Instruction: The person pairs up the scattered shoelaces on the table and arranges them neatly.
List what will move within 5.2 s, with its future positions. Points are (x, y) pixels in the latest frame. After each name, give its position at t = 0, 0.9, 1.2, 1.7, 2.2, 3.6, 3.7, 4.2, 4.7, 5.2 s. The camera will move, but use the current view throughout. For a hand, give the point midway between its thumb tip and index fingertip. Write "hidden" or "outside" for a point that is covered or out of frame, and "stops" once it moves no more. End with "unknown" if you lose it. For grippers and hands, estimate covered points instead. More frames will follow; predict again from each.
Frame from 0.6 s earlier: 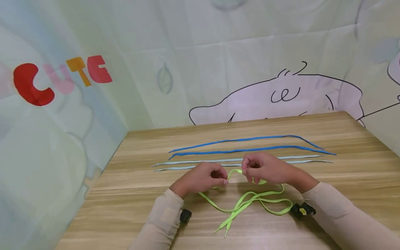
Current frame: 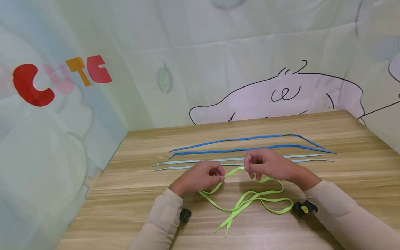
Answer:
neon green shoelace: (262, 181) (261, 177) (262, 176) (261, 174) (260, 174) (264, 169) (266, 169) (257, 157) (262, 154) (262, 154)
left hand: (216, 178) (211, 169) (209, 167) (209, 168) (206, 164) (201, 157) (200, 157) (195, 155) (194, 153) (189, 149)
right hand: (240, 169) (242, 162) (242, 161) (243, 160) (242, 161) (245, 158) (246, 158) (249, 155) (254, 154) (257, 155)

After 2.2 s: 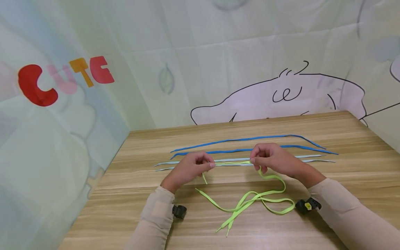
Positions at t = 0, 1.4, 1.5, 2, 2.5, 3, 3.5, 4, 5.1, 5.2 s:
neon green shoelace: (261, 174) (266, 169) (268, 169) (258, 157) (263, 154) (263, 154) (261, 149) (261, 147) (260, 141) (260, 141)
left hand: (207, 164) (202, 157) (201, 157) (197, 155) (196, 153) (191, 149) (187, 148) (183, 148) (178, 146) (177, 146)
right hand: (244, 161) (246, 158) (247, 158) (251, 156) (255, 155) (258, 155) (268, 150) (275, 145) (296, 137) (297, 137)

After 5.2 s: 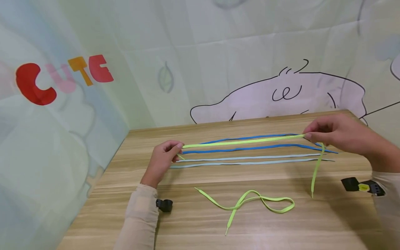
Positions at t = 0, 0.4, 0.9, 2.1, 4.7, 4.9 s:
neon green shoelace: (259, 140) (256, 142) (253, 146) (250, 154) (251, 170) (251, 170)
left hand: (176, 145) (173, 147) (172, 151) (166, 162) (159, 164) (158, 162)
right hand: (296, 136) (301, 138) (304, 139) (309, 146) (326, 161) (323, 158)

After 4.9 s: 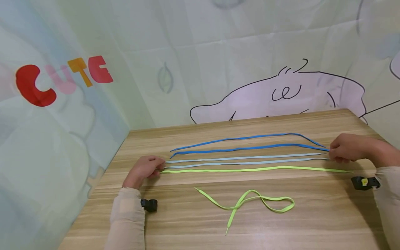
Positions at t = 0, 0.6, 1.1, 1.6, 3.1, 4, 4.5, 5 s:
left hand: (157, 162) (165, 159) (174, 160) (186, 165) (219, 196) (219, 202) (220, 199) (220, 196)
right hand: (323, 158) (307, 149) (295, 149) (289, 150) (251, 176) (246, 189) (253, 185) (258, 183)

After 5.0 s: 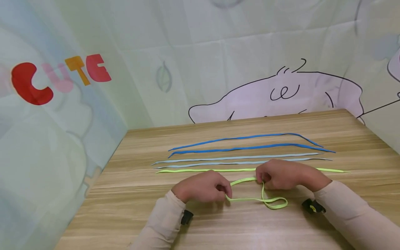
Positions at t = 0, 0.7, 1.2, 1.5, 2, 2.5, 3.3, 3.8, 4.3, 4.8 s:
neon green shoelace: (284, 204) (271, 211) (262, 202) (257, 202) (250, 191) (245, 181) (237, 170) (238, 164) (239, 160) (240, 160)
left hand: (218, 195) (217, 191) (214, 186) (211, 183) (206, 177) (196, 168) (181, 163) stops
right hand: (256, 183) (255, 178) (257, 170) (258, 169) (257, 166) (263, 159) (274, 153) (280, 155) (282, 156) (283, 156)

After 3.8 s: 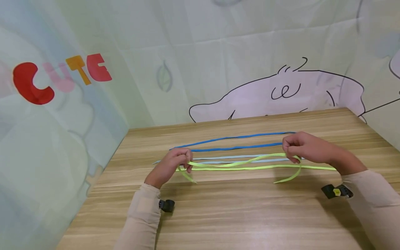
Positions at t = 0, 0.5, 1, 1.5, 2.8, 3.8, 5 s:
neon green shoelace: (239, 163) (240, 159) (241, 159) (242, 161) (244, 167) (246, 173) (247, 175)
left hand: (178, 162) (178, 162) (180, 163) (179, 164) (171, 166) (171, 173) (170, 176)
right hand: (281, 154) (283, 155) (284, 155) (286, 156) (293, 160) (296, 165) (300, 168)

